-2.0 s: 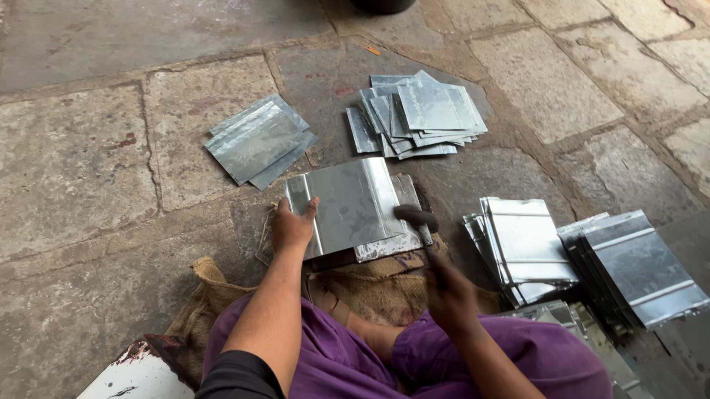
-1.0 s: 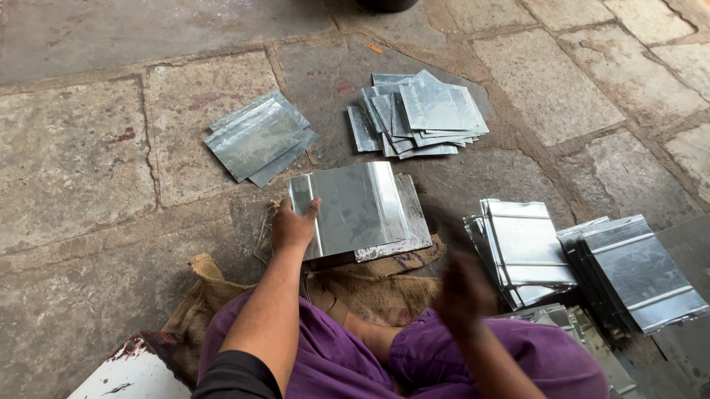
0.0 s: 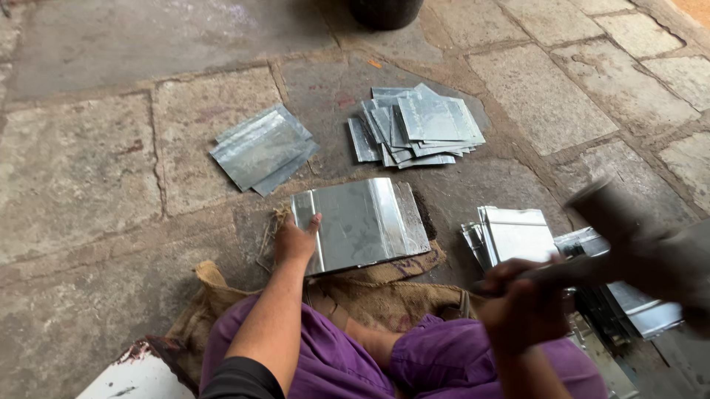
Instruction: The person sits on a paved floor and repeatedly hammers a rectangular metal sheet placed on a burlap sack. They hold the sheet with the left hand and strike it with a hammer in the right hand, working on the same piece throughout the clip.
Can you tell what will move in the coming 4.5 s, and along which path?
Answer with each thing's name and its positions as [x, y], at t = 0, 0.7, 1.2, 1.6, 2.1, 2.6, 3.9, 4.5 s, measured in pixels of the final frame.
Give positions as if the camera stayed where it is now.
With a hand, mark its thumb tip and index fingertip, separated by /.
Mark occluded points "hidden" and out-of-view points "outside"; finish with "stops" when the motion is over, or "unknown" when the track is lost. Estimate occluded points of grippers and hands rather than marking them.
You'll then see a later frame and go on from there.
hammer: [599, 264] [444, 244] [535, 247] [535, 207] [471, 201] [434, 210] [513, 204] [512, 206]
left hand: [320, 215]/[297, 218] [330, 222]/[287, 213] [331, 219]/[281, 204] [330, 222]/[284, 205] [328, 228]/[282, 209] [329, 226]/[283, 208] [333, 233]/[282, 206] [332, 236]/[283, 211]
right hand: [524, 285]/[537, 262] [436, 267]/[436, 258] [474, 266]/[474, 254] [499, 257]/[513, 229] [462, 248]/[465, 236] [436, 246]/[444, 245] [478, 251]/[478, 236] [462, 243]/[463, 228]

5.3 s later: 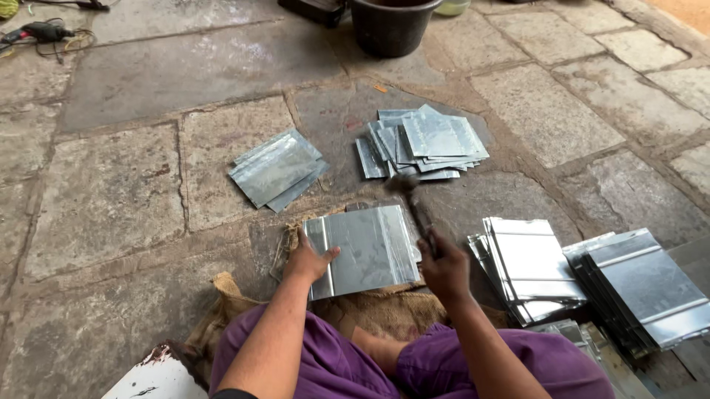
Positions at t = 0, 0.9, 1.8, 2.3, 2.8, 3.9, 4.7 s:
ridged rectangular metal sheet: [359, 250] [357, 253] [357, 244] [354, 239] [352, 239] [349, 239] [354, 246]
hammer: [415, 208] [398, 220] [438, 212] [401, 239] [470, 214] [434, 246] [424, 228]
left hand: [340, 247]/[293, 224] [338, 249]/[294, 229] [333, 237]/[295, 231] [329, 233]/[299, 233] stops
right hand: [424, 240]/[429, 227] [409, 241]/[411, 232] [435, 246]/[431, 239] [415, 263]/[418, 254] [459, 250]/[456, 240] [442, 275]/[445, 272] [430, 257]/[433, 256]

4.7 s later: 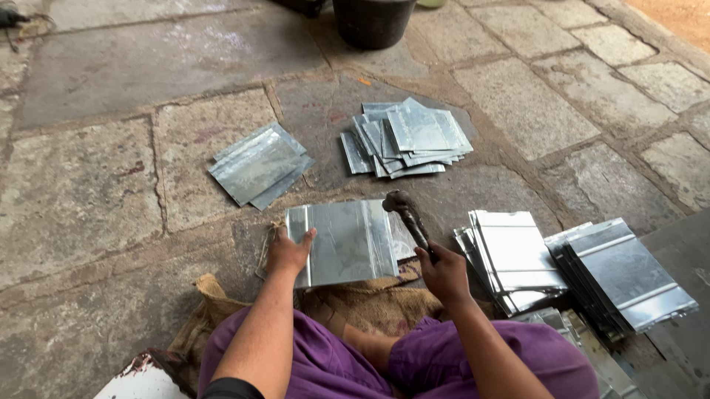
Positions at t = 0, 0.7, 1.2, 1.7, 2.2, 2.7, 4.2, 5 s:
ridged rectangular metal sheet: [341, 243] [332, 209] [354, 223] [362, 232] [356, 223] [360, 234] [337, 236] [337, 233]
hammer: [412, 223] [435, 224] [444, 221] [430, 227] [423, 226] [410, 237] [438, 202] [576, 162]
left hand: [315, 230]/[279, 227] [279, 216]/[293, 224] [363, 263]/[365, 285] [334, 241]/[321, 243] [347, 255]/[331, 267] [330, 247]/[303, 238] [312, 224]/[274, 225] [309, 223]/[273, 228]
right hand: [418, 251]/[421, 250] [435, 249]/[434, 256] [439, 247]/[436, 254] [428, 255]/[425, 261] [423, 257]/[422, 261] [418, 270]/[421, 268] [440, 234]/[440, 236] [541, 216]/[532, 224]

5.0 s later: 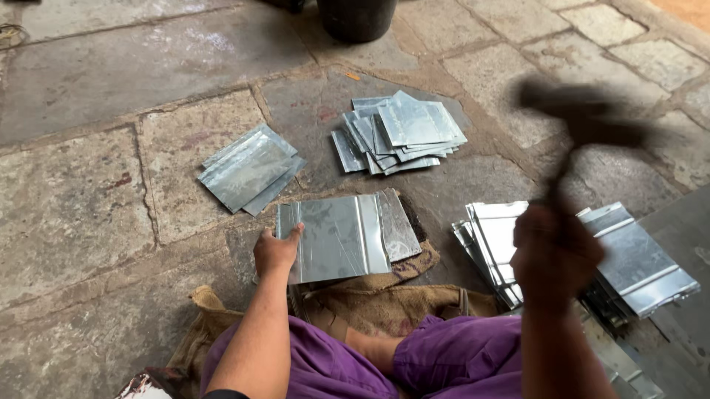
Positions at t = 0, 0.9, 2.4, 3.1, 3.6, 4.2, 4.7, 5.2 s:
hammer: [569, 155] [433, 233] [469, 205] [460, 247] [409, 272] [400, 232] [397, 226] [396, 226]
left hand: [303, 229]/[267, 235] [297, 226]/[267, 238] [284, 226]/[268, 242] [286, 225]/[272, 243] [288, 225]/[270, 240] stops
right hand: [536, 212]/[528, 220] [433, 257]/[430, 254] [470, 248]/[460, 247] [453, 279]/[444, 270] [420, 295]/[424, 290] [409, 256]/[412, 249] [406, 247]/[413, 241] [407, 248]/[410, 242]

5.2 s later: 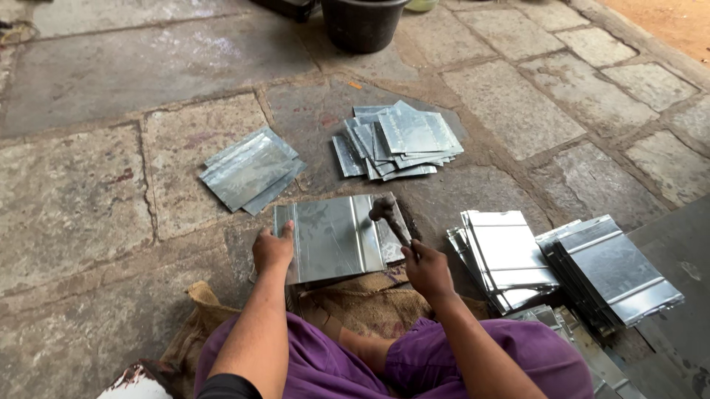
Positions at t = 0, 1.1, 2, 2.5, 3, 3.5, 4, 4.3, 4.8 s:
ridged rectangular metal sheet: [328, 238] [333, 235] [335, 217] [353, 235] [325, 224] [311, 223] stops
hammer: [394, 225] [416, 226] [425, 230] [439, 221] [421, 229] [405, 238] [391, 250] [413, 233] [394, 247]
left hand: [292, 223]/[272, 233] [294, 221]/[274, 230] [295, 207]/[296, 210] [289, 241]/[299, 220] [294, 224]/[274, 223] [285, 222]/[251, 224] [281, 221]/[248, 222] [281, 218]/[250, 220] [283, 218]/[252, 213]
right hand: [403, 246]/[407, 242] [419, 256]/[418, 256] [430, 253]/[428, 256] [440, 244]/[440, 249] [425, 259]/[428, 249] [407, 264]/[406, 251] [399, 275]/[398, 256] [416, 264]/[422, 250] [399, 273]/[400, 260]

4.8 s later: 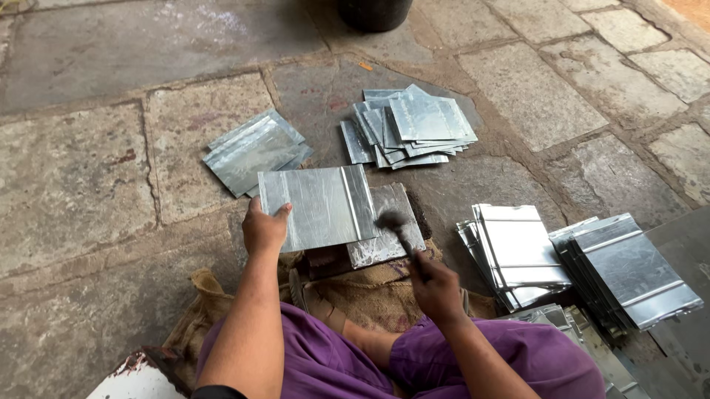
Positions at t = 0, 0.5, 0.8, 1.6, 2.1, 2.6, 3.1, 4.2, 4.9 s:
hammer: [404, 239] [402, 235] [438, 218] [423, 212] [438, 204] [431, 212] [430, 219] [396, 230] [433, 198]
right hand: [409, 266]/[410, 252] [411, 260]/[407, 252] [434, 251]/[447, 229] [425, 243]/[431, 223] [436, 241]/[444, 222] [427, 244]/[437, 223] [423, 251]/[433, 232] [402, 253]/[402, 237] [431, 232]/[439, 215]

